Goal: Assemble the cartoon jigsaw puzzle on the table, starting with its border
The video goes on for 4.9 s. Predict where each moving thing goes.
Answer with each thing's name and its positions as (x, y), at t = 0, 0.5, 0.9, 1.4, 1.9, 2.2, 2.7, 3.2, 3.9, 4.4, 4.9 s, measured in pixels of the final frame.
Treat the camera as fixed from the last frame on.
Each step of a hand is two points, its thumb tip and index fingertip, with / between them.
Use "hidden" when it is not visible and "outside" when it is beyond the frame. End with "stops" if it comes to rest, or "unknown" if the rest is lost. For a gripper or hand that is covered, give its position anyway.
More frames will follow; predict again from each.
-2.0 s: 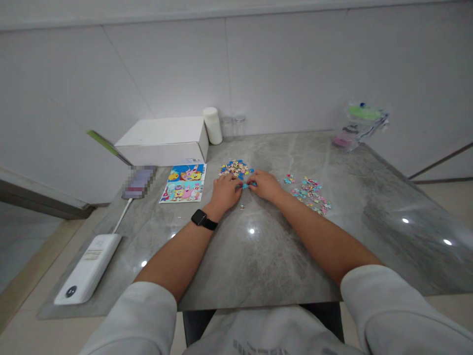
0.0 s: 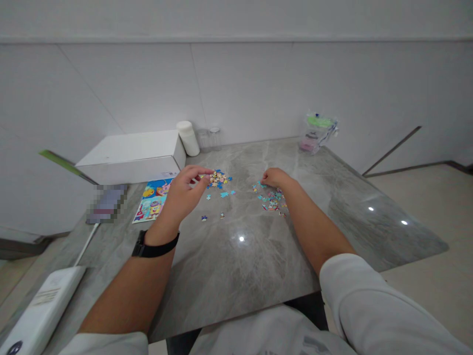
light blue puzzle piece: hidden (263, 186) (241, 175) (216, 182) (220, 182) (216, 186) (226, 192) stops
left hand: (208, 177)/(212, 174) (209, 177)/(212, 174) (207, 177)/(209, 173) (217, 181)/(216, 184) (217, 181)/(215, 185) (218, 181)/(217, 187) (220, 199)/(225, 195) (225, 204)/(228, 200) (228, 206)/(230, 199) stops
right hand: (264, 183)/(265, 184) (269, 190)/(265, 188) (244, 178)/(244, 175) (219, 185)/(221, 179) (225, 183)/(219, 175) (225, 186)/(219, 183) (234, 192)/(229, 191) (233, 194)/(229, 195) (236, 193)/(234, 192) stops

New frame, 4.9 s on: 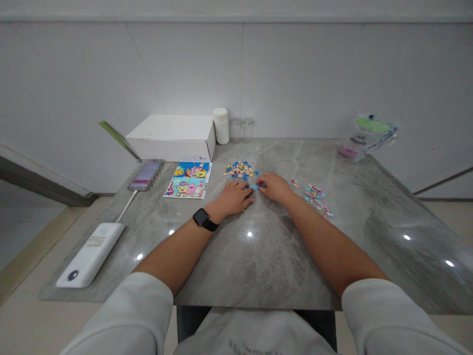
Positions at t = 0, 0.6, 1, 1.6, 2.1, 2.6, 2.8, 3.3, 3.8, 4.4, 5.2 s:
light blue puzzle piece: hidden hidden hidden hidden hidden hidden hidden (293, 199) (265, 167) (243, 173) (227, 180)
left hand: (253, 200)/(254, 192) (253, 201)/(254, 193) (253, 200)/(253, 192) (253, 195)/(253, 192) (266, 208)/(269, 202) (273, 223)/(271, 220) (275, 224)/(273, 223) (276, 222)/(275, 219) (229, 161)/(232, 156) (239, 172)/(238, 171) (224, 178)/(226, 177)
right hand: (259, 188)/(257, 186) (259, 187)/(257, 189) (259, 188)/(257, 188) (262, 181)/(260, 182) (298, 158)/(296, 153) (310, 192)/(307, 188) (295, 198)/(293, 197) (294, 204)/(290, 201) (263, 170)/(263, 168) (242, 175)/(247, 172) (237, 195)/(233, 190)

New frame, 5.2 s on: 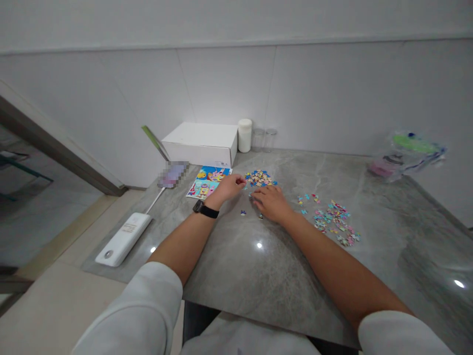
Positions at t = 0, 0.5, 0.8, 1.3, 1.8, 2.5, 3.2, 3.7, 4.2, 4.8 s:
magenta patterned puzzle piece: hidden hidden hidden hidden hidden hidden hidden hidden (346, 205) (358, 204)
left hand: (244, 184)/(245, 184) (246, 190)/(247, 191) (246, 190)/(248, 191) (246, 191)/(247, 192) (247, 191)/(247, 191) (249, 187)/(249, 188) (279, 213)/(283, 211) (293, 247)/(292, 246) stops
right hand: (254, 202)/(251, 197) (253, 204)/(250, 199) (253, 205)/(250, 200) (253, 204)/(250, 199) (253, 205)/(250, 200) (254, 204)/(250, 198) (333, 164)/(327, 161) (352, 207)/(343, 202) (350, 208)/(344, 206) (358, 206)/(355, 205)

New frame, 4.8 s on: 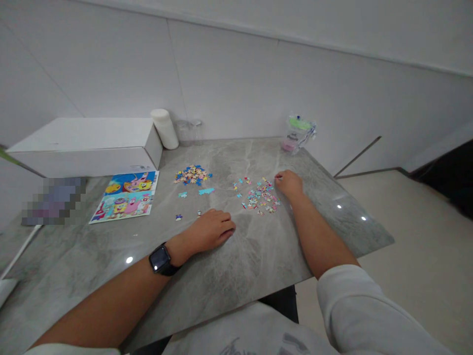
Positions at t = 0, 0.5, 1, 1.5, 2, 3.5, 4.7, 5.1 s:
red and pink puzzle piece: hidden hidden (248, 180) (196, 214) (189, 218) (183, 217) stops
left hand: (233, 232)/(233, 232) (165, 207)/(168, 205) (162, 218)/(166, 213) (181, 223)/(182, 221) (185, 222)/(185, 226) (173, 220)/(176, 214) (177, 226)/(182, 223) (177, 225)/(182, 222)
right hand: (277, 179)/(276, 179) (249, 177)/(248, 175) (251, 180)/(248, 180) (198, 213)/(199, 213) (192, 218)/(190, 217) (188, 217)/(185, 214) (185, 220)/(183, 219) (212, 191)/(209, 190)

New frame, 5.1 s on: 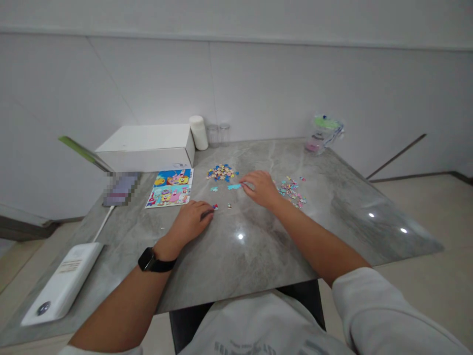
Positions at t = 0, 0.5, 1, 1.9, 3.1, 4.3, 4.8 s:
pink, blue and white puzzle piece: hidden hidden hidden hidden (298, 177) (261, 200) (263, 196)
right hand: (242, 186)/(239, 185) (275, 187)/(272, 185) (267, 191)/(263, 190) (269, 188)/(266, 188) (298, 180)/(295, 178) (262, 202)/(262, 200) (263, 196)/(262, 195)

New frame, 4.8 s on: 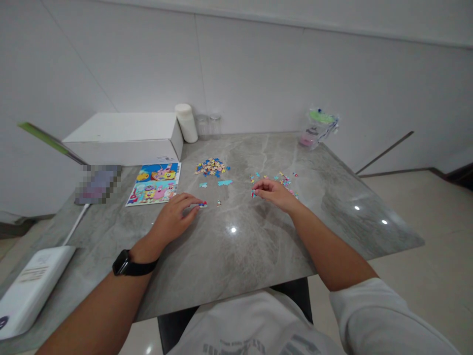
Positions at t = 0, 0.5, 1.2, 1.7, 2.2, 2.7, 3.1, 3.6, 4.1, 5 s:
pink, blue and white puzzle piece: (254, 193) (241, 205) stops
pale pink puzzle piece: hidden hidden (270, 191) (261, 199) stops
left hand: (198, 207)/(203, 205) (201, 208)/(204, 205) (201, 208)/(203, 206) (201, 208)/(204, 205) (201, 208)/(203, 205) (201, 208)/(204, 205) (201, 207)/(203, 204) (189, 201)/(191, 197) (191, 203)/(193, 198) (193, 204)/(195, 200)
right hand: (254, 193)/(253, 191) (245, 201)/(241, 200) (274, 194)/(269, 193) (262, 201)/(261, 198) (277, 197)/(274, 198) (275, 201)/(272, 200) (278, 196)/(274, 197) (277, 201)/(270, 201) (272, 203)/(270, 203) (272, 204)/(269, 203)

